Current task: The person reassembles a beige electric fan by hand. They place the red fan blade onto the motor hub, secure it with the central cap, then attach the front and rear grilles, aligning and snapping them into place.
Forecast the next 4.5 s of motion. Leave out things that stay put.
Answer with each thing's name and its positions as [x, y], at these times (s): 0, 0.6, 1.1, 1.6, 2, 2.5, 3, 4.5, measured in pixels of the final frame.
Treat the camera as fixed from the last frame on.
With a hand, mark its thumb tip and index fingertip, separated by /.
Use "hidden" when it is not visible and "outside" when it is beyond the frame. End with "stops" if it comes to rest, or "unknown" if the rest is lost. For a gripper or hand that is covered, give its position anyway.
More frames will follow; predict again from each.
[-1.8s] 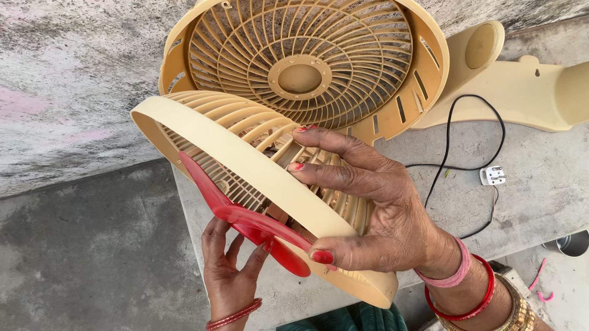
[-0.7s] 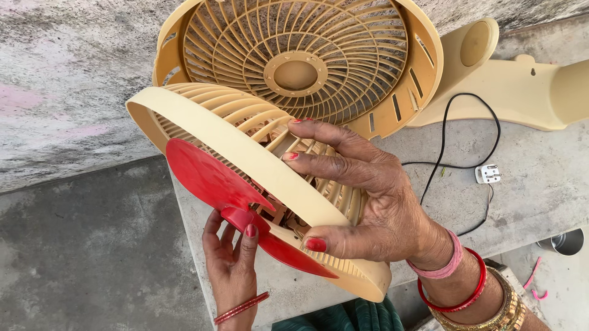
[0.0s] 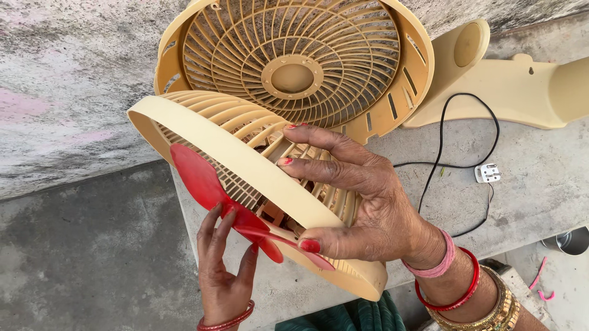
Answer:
red three-blade fan propeller: [243, 221] [247, 214] [250, 208] [251, 211] [242, 216] [245, 215] [248, 217] [245, 224]
beige rear fan grille with motor: [260, 187] [254, 185] [250, 187] [246, 192] [245, 193] [244, 194] [244, 196] [238, 197]
left hand: [261, 246]/[235, 213] [264, 231]/[239, 194] [272, 224]/[226, 194] [230, 214]/[240, 213] [255, 228]/[232, 203] [257, 238]/[241, 206] [243, 226]/[221, 199] [215, 220]/[227, 220]
right hand: [303, 248]/[291, 172] [307, 221]/[297, 155] [306, 205]/[298, 141] [299, 222]/[291, 154] [298, 227]/[287, 157] [298, 228]/[286, 160] [303, 236]/[288, 166] [294, 259]/[279, 181]

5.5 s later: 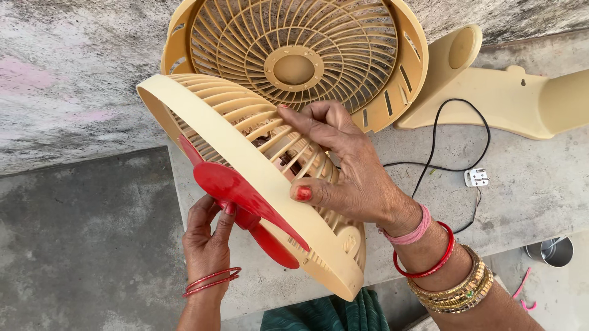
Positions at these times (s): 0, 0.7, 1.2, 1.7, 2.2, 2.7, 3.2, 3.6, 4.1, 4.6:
red three-blade fan propeller: [240, 210] [240, 213] [242, 211] [247, 218] [243, 217] [243, 212] [249, 208] [251, 204] [251, 197] [249, 197]
left hand: [232, 207]/[222, 190] [241, 223]/[224, 200] [252, 222]/[210, 195] [226, 210]/[232, 209] [219, 214]/[231, 216] [222, 222]/[195, 205] [255, 226]/[240, 195] [232, 198]/[236, 198] [234, 193]/[234, 197] [242, 204]/[215, 188]
right hand: [286, 199]/[281, 109] [308, 238]/[293, 123] [299, 256]/[288, 117] [297, 254]/[282, 135] [303, 254]/[283, 135] [293, 244]/[296, 122] [298, 235]/[307, 121] [298, 234]/[309, 124] [303, 226]/[316, 121] [301, 226]/[318, 121]

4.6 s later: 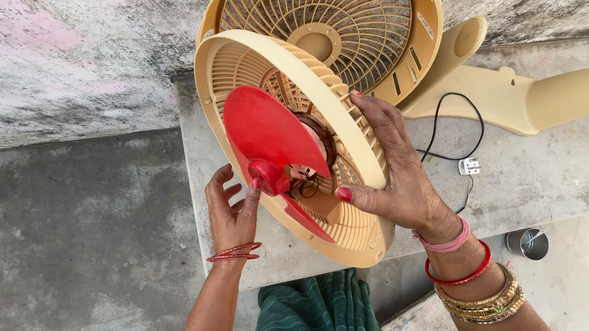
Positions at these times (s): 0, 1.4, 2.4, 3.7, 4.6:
red three-blade fan propeller: [268, 177] [268, 180] [269, 169] [268, 142] [280, 144]
beige rear fan grille with motor: [297, 147] [298, 144] [288, 119] [273, 70] [272, 90]
left hand: [262, 183]/[232, 167] [283, 204]/[267, 164] [288, 190]/[253, 149] [296, 148]/[248, 122] [296, 167]/[283, 143]
right hand: [335, 200]/[356, 97] [339, 204]/[349, 100] [349, 118]/[316, 48] [299, 22]/outside [363, 146]/[362, 133]

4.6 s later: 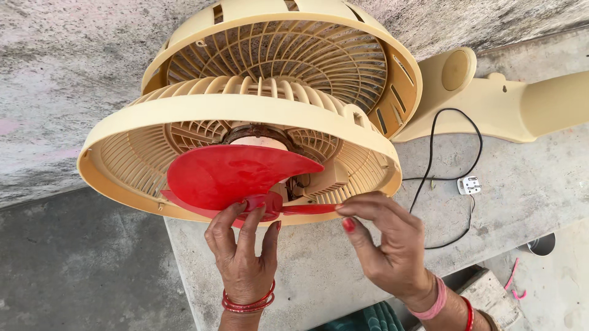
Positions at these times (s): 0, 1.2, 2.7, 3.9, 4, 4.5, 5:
red three-blade fan propeller: [258, 203] [244, 196] [241, 196] [236, 204] [237, 205] [240, 197] [240, 199]
beige rear fan grille with motor: [244, 147] [230, 140] [236, 145] [224, 150] [226, 150] [228, 141] [235, 144]
left hand: [278, 225]/[261, 205] [268, 202]/[220, 195] [248, 212]/[225, 192] [245, 213]/[202, 209] [246, 213]/[202, 207] [244, 207]/[207, 199] [249, 209]/[208, 206]
right hand: [342, 217]/[340, 202] [268, 164]/[252, 139] [319, 211]/[314, 202] [311, 249]/[305, 239] [308, 238]/[299, 227] [260, 182]/[245, 181] [251, 194]/[235, 190]

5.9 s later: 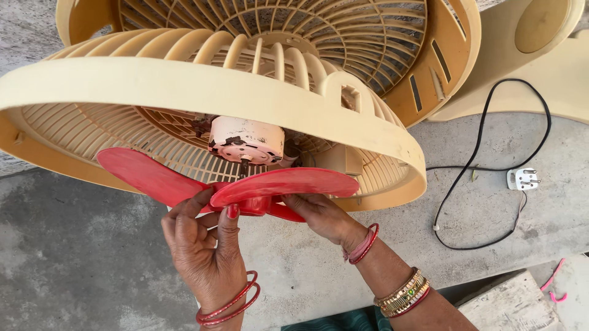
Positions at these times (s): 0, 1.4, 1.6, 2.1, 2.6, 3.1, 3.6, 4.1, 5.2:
red three-blade fan propeller: [247, 198] [240, 193] [238, 191] [242, 191] [242, 196] [240, 200] [234, 197] [227, 200] [228, 201]
beige rear fan grille with motor: [225, 121] [229, 118] [223, 115] [219, 116] [216, 123] [218, 126] [213, 126] [202, 123] [201, 129]
left hand: [233, 207]/[213, 197] [272, 205]/[223, 181] [272, 206]/[222, 182] [269, 206]/[217, 183] [254, 204]/[219, 191] [244, 207]/[209, 188] [243, 202]/[205, 190] [234, 209]/[196, 192] [237, 209]/[201, 190]
right hand: [286, 195]/[275, 187] [255, 161]/[241, 166] [253, 162]/[242, 165] [292, 197]/[283, 187] [365, 226]/[367, 210] [380, 197]/[426, 149] [318, 208]/[301, 189] [265, 191]/[246, 185] [327, 217]/[338, 191]

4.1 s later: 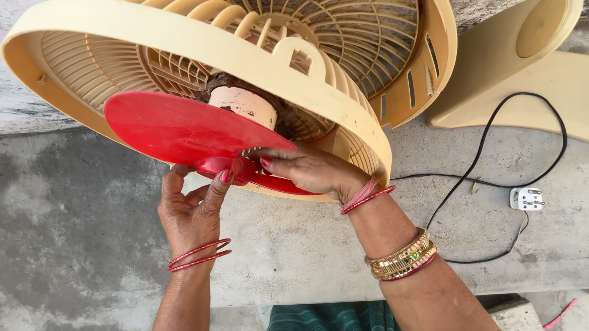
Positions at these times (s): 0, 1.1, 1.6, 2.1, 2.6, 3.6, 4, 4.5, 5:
red three-blade fan propeller: [225, 167] [226, 169] [229, 171] [246, 201] [252, 193] [260, 180] [258, 175] [267, 176] [262, 180]
beige rear fan grille with motor: [212, 92] [210, 97] [211, 113] [257, 162] [265, 159] [258, 148] [265, 141] stops
left hand: [230, 176]/[198, 156] [233, 177]/[203, 155] [234, 176]/[206, 157] [250, 200]/[229, 190] [272, 204]/[222, 176] [281, 205]/[242, 160] [281, 199]/[235, 150] [281, 203]/[243, 141] [269, 204]/[245, 144]
right hand: [262, 165]/[247, 159] [311, 191]/[321, 164] [348, 144]/[349, 63] [374, 172]/[369, 119] [377, 140]/[369, 112] [331, 240]/[323, 233] [277, 206]/[275, 187] [280, 196]/[273, 184] [289, 250]/[280, 228]

